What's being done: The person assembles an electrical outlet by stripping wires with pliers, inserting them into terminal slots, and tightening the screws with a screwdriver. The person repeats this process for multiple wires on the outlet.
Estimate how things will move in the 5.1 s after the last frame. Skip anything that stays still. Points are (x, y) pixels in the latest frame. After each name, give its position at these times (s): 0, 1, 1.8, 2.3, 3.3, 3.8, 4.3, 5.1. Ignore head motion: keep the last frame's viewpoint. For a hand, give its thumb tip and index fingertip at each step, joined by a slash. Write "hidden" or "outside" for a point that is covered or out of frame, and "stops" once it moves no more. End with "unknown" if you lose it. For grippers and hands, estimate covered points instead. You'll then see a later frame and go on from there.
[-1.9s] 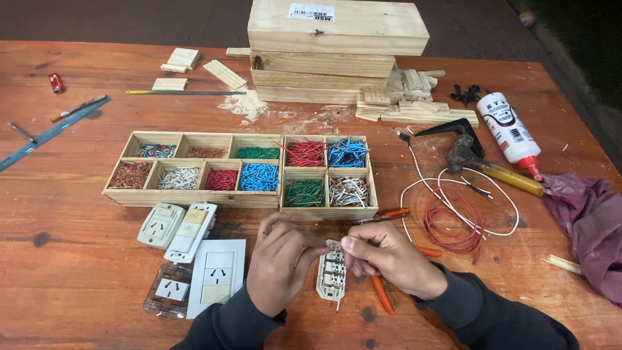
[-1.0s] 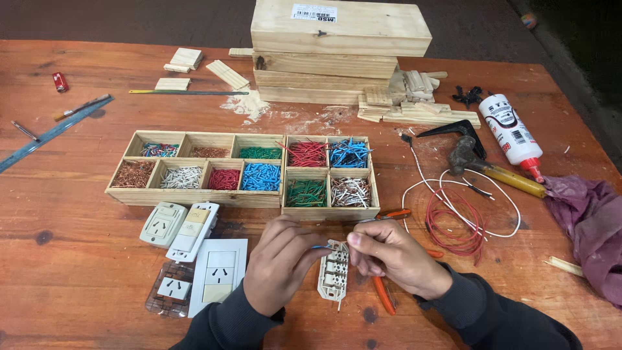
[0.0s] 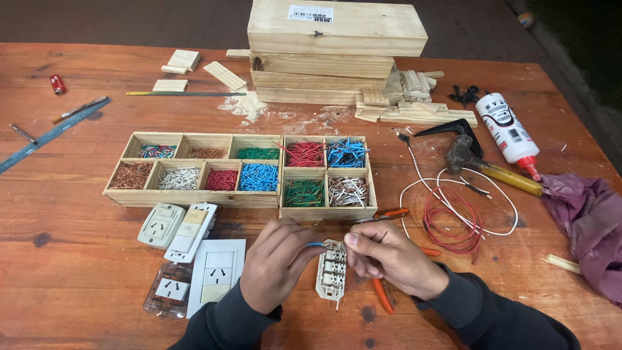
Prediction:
left hand: (326, 249)/(319, 237) (320, 245)/(318, 239) (318, 245)/(320, 240) (314, 243)/(295, 259) (314, 244)/(302, 257) (325, 249)/(318, 244) (309, 241)/(298, 263) (317, 245)/(304, 265)
right hand: (346, 238)/(351, 265) (346, 239)/(351, 265) (345, 241)/(351, 268) (347, 245)/(355, 270) (349, 247)/(358, 272) (354, 240)/(363, 267) (352, 250)/(362, 274) (356, 254)/(355, 263)

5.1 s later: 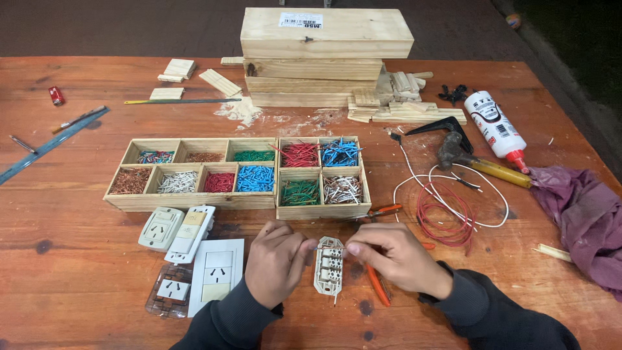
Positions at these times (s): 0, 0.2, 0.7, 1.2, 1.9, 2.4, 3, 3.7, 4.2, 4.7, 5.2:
white outlet module with screw terminals: (329, 266) (329, 266) (329, 266) (329, 266) (328, 269) (330, 256) (312, 229) stops
short stripped blue wire: (322, 246) (317, 244) (330, 240) (337, 250) (350, 246) (351, 251) (327, 296) (328, 286) (328, 281) (328, 277) (328, 275)
left hand: (313, 240)/(301, 260) (326, 250)/(295, 260) (319, 245)/(319, 260) (336, 250)/(348, 275) (329, 289)/(330, 244) (329, 283)/(337, 225) (318, 251)/(313, 207) (318, 250)/(316, 209) (318, 252)/(310, 206) (317, 250)/(312, 207) (316, 249)/(314, 211)
right hand: (350, 247)/(350, 257) (358, 238)/(361, 249) (365, 238)/(348, 225) (341, 255)/(339, 256) (352, 257)/(340, 251) (352, 262)/(346, 261) (328, 310)/(331, 314) (329, 300)/(331, 305) (327, 294)/(329, 295) (327, 290)/(329, 290) (327, 287)/(327, 289)

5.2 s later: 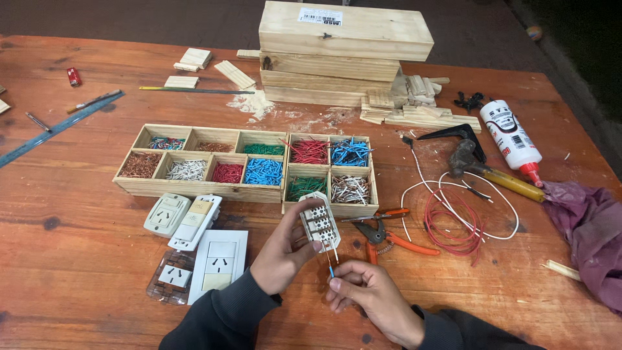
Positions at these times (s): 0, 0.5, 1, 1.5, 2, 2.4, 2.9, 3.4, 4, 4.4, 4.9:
white outlet module with screw terminals: (319, 223) (322, 224) (320, 225) (323, 227) (322, 225) (316, 221) (319, 223) (323, 226) (326, 230) stops
short stripped blue wire: (331, 271) (333, 269) (334, 267) (336, 265) (335, 263) (333, 262) (335, 261) stops
left hand: (322, 244)/(322, 205) (325, 247)/(327, 205) (324, 247)/(325, 207) (327, 249)/(327, 209) (329, 248)/(326, 209) (318, 237)/(320, 203) (321, 240)/(323, 205) (324, 243)/(327, 208) (330, 249)/(325, 214) stops
right hand: (330, 283)/(329, 285) (330, 280)/(334, 285) (331, 278)/(340, 283) (333, 277)/(344, 278) (331, 276)/(333, 279) (337, 273)/(327, 283) (334, 275)/(346, 281) (332, 274)/(349, 280) (336, 269)/(352, 280) (336, 267)/(343, 284) (338, 269)/(344, 285)

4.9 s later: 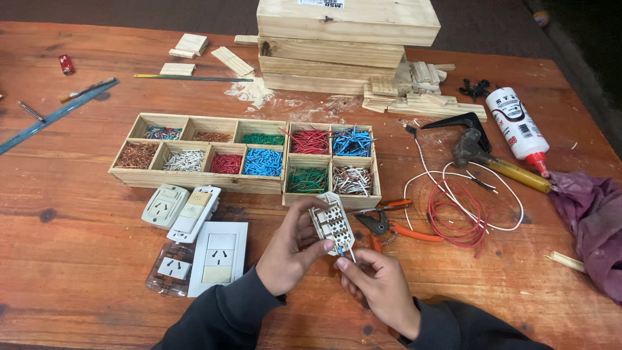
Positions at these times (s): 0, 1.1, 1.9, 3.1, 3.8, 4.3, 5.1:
white outlet module with screw terminals: (331, 224) (335, 227) (323, 220) (330, 240) (332, 244) stops
short stripped blue wire: (340, 251) (341, 252) (329, 247) (328, 262) (331, 265) stops
small orange-handled screwdriver: (388, 205) (388, 205) (388, 205) (363, 208) (345, 211) stops
left hand: (333, 243)/(327, 209) (337, 247)/(332, 214) (323, 233)/(316, 199) (329, 235)/(335, 212) (332, 238)/(338, 220) (334, 239)/(331, 205) (331, 239)/(333, 226)
right hand: (340, 262)/(347, 279) (338, 260)/(356, 275) (347, 271)/(352, 281) (378, 212)/(371, 198) (350, 212)/(349, 207) (359, 216)/(344, 210) (343, 220)/(362, 212)

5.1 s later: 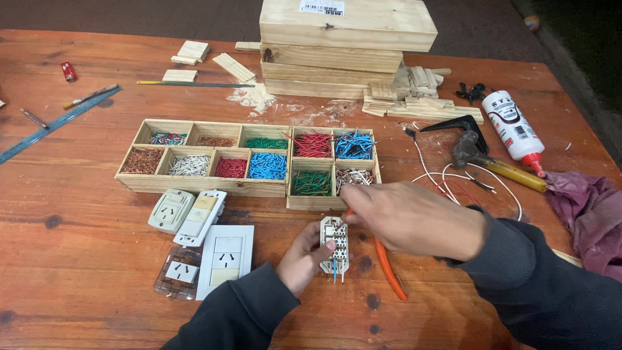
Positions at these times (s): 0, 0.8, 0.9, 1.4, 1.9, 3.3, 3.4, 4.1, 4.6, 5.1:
right hand: (346, 222)/(365, 214) (345, 221)/(352, 209) (337, 216)/(359, 196) (338, 220)/(352, 200) (335, 219)/(351, 199) (344, 220)/(357, 208) (338, 212)/(359, 194) (349, 222)/(357, 211) (343, 220)/(356, 210) (352, 214)/(346, 203)

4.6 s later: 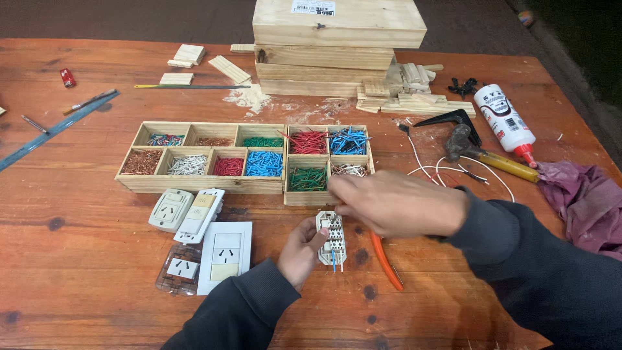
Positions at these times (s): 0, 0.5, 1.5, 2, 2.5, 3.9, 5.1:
right hand: (337, 213)/(350, 203) (346, 207)/(340, 197) (342, 206)/(343, 195) (357, 212)/(363, 201) (347, 221)/(347, 212) (338, 219)/(345, 199) (351, 220)/(351, 211)

